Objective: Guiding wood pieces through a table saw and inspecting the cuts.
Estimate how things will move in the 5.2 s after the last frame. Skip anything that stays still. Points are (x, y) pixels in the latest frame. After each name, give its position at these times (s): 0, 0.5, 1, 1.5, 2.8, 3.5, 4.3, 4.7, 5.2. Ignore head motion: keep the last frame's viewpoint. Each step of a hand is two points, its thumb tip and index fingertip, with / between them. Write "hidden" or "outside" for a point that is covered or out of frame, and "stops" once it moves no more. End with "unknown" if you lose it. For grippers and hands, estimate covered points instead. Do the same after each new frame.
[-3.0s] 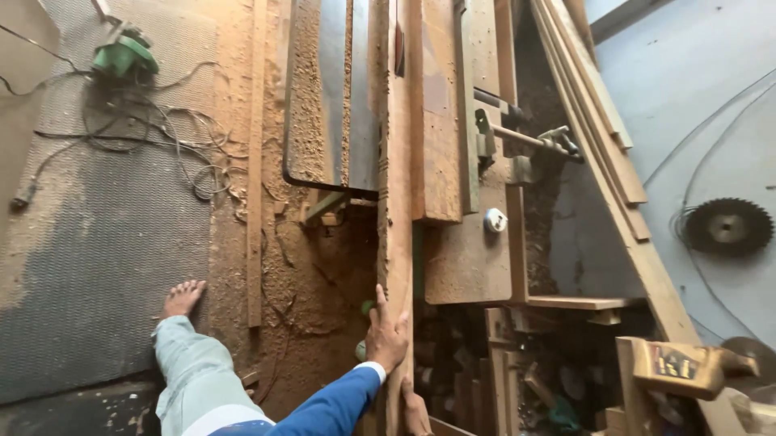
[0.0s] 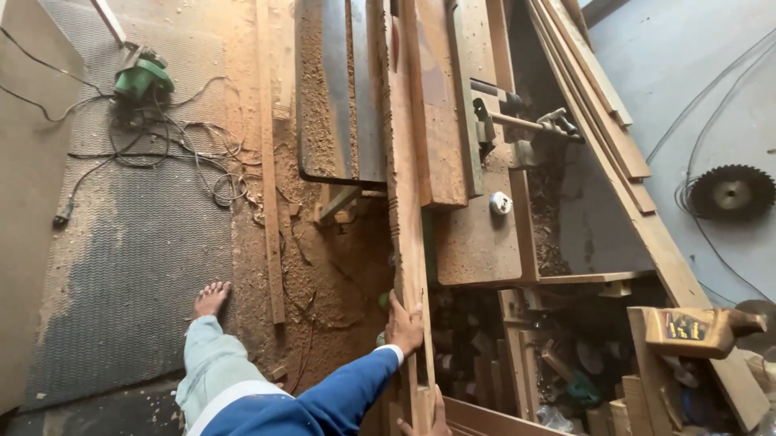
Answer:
long wooden beam with open mortise slot: (406, 206) (403, 201) (401, 196) (405, 193) (401, 161) (402, 150) (401, 135) (401, 134) (399, 116)
left hand: (419, 306)/(390, 288) (414, 291)/(385, 272) (410, 274)/(381, 257) (408, 289)/(375, 265) (407, 356)/(393, 313) (407, 327)/(400, 291) (413, 304)/(401, 272) (412, 294)/(401, 265) (408, 276)/(397, 248)

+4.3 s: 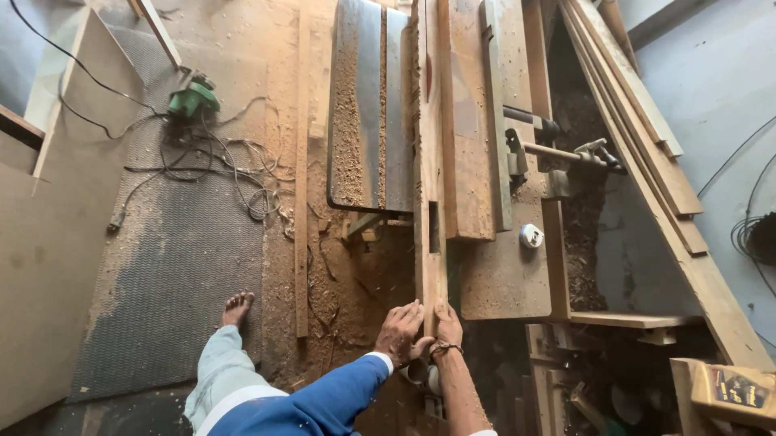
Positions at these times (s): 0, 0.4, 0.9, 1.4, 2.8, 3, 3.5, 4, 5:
long wooden beam with open mortise slot: (429, 163) (429, 157) (426, 136) (423, 117) (423, 94) (422, 90) (421, 66) (260, 21) (260, 21)
left hand: (430, 339)/(420, 306) (429, 330)/(421, 298) (426, 311)/(417, 280) (428, 284)/(419, 254) (425, 248)/(417, 222) (426, 241)/(417, 213) (426, 194)/(418, 168) (351, 152)/(331, 137) (339, 142)/(320, 143)
right hand: (441, 300)/(436, 297) (443, 300)/(437, 300) (440, 304)/(450, 289) (444, 277)/(444, 246) (442, 246)/(440, 228) (443, 237)/(439, 222) (437, 194)/(438, 188) (443, 171)/(435, 160) (428, 164)/(433, 139)

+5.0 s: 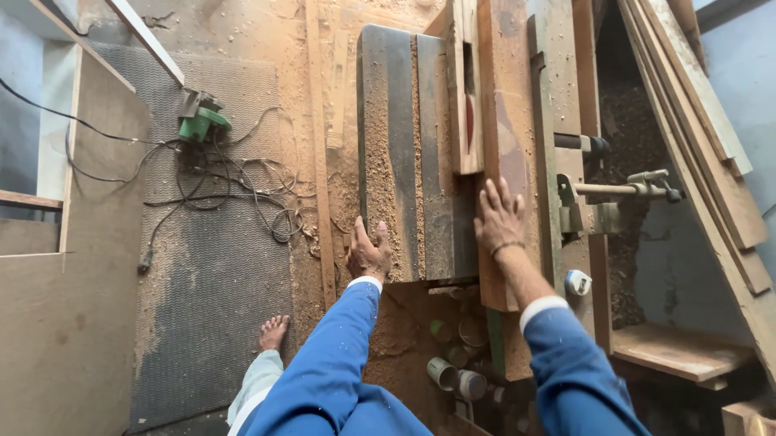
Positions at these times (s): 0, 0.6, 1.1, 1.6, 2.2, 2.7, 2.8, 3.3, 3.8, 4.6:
left hand: (381, 222)/(356, 213) (380, 230)/(354, 215) (339, 300)/(349, 284) (366, 321)/(375, 325) (244, 321)/(237, 314) (154, 403)/(155, 423) (169, 398)/(167, 414) (203, 308)/(203, 314) (324, 373)/(322, 363) (340, 354)/(340, 335)
right hand: (479, 222)/(484, 191) (392, 410)/(394, 409) (398, 390)/(374, 374) (400, 417)/(403, 365) (380, 399)/(378, 388) unknown

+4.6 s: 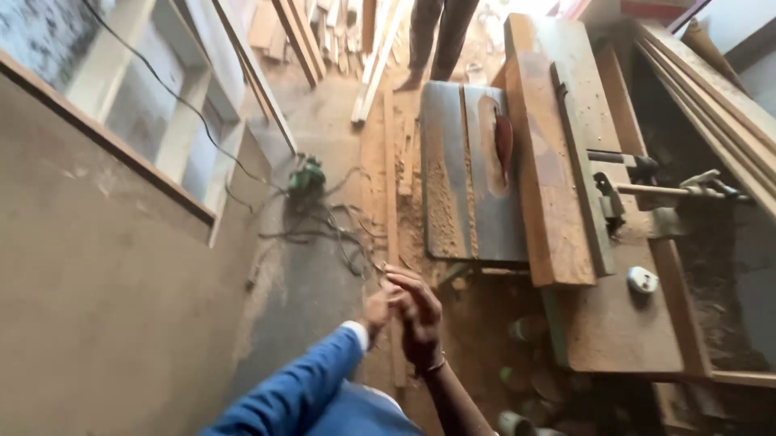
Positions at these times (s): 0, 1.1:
left hand: (403, 289)/(404, 281) (365, 283)/(367, 290)
right hand: (412, 295)/(400, 272) (534, 262)/(532, 264)

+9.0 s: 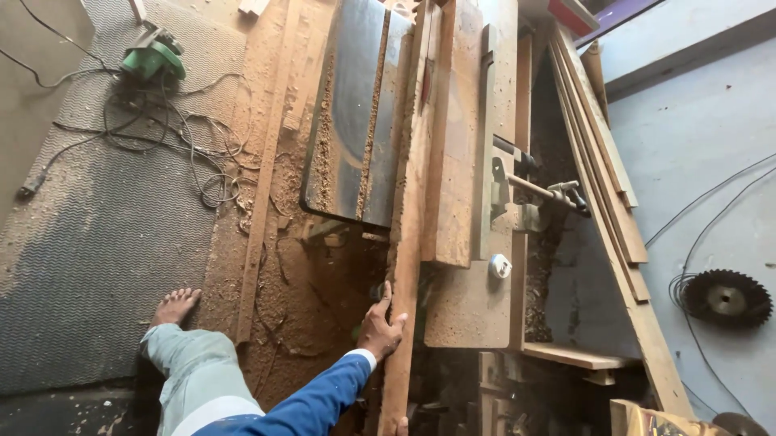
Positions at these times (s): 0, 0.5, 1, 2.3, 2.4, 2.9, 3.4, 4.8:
long brown wooden beam with shallow notch: (410, 212) (411, 203) (415, 214) (404, 251) (399, 255) (395, 267) (392, 257) (400, 258)
left hand: (404, 316)/(386, 279) (406, 293)/(388, 257) (411, 297)/(383, 263) (403, 302)/(385, 269) (404, 298)/(386, 264) (397, 302)/(371, 273) (384, 421)/(360, 394) (393, 364)/(373, 346)

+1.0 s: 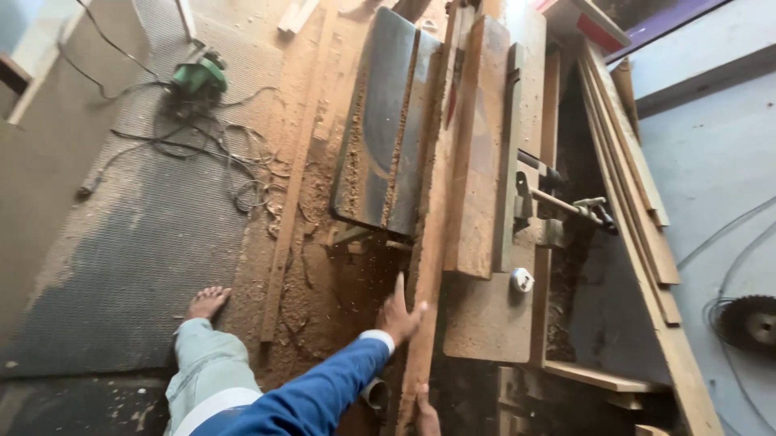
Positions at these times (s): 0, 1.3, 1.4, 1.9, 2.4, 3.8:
long brown wooden beam with shallow notch: (432, 224) (419, 259) (414, 264) (410, 275) (407, 266) (416, 266)
left hand: (425, 305)/(398, 271) (417, 309)/(400, 276) (418, 306)/(401, 272) (411, 309)/(386, 280) (395, 429)/(372, 401) (405, 371)/(386, 353)

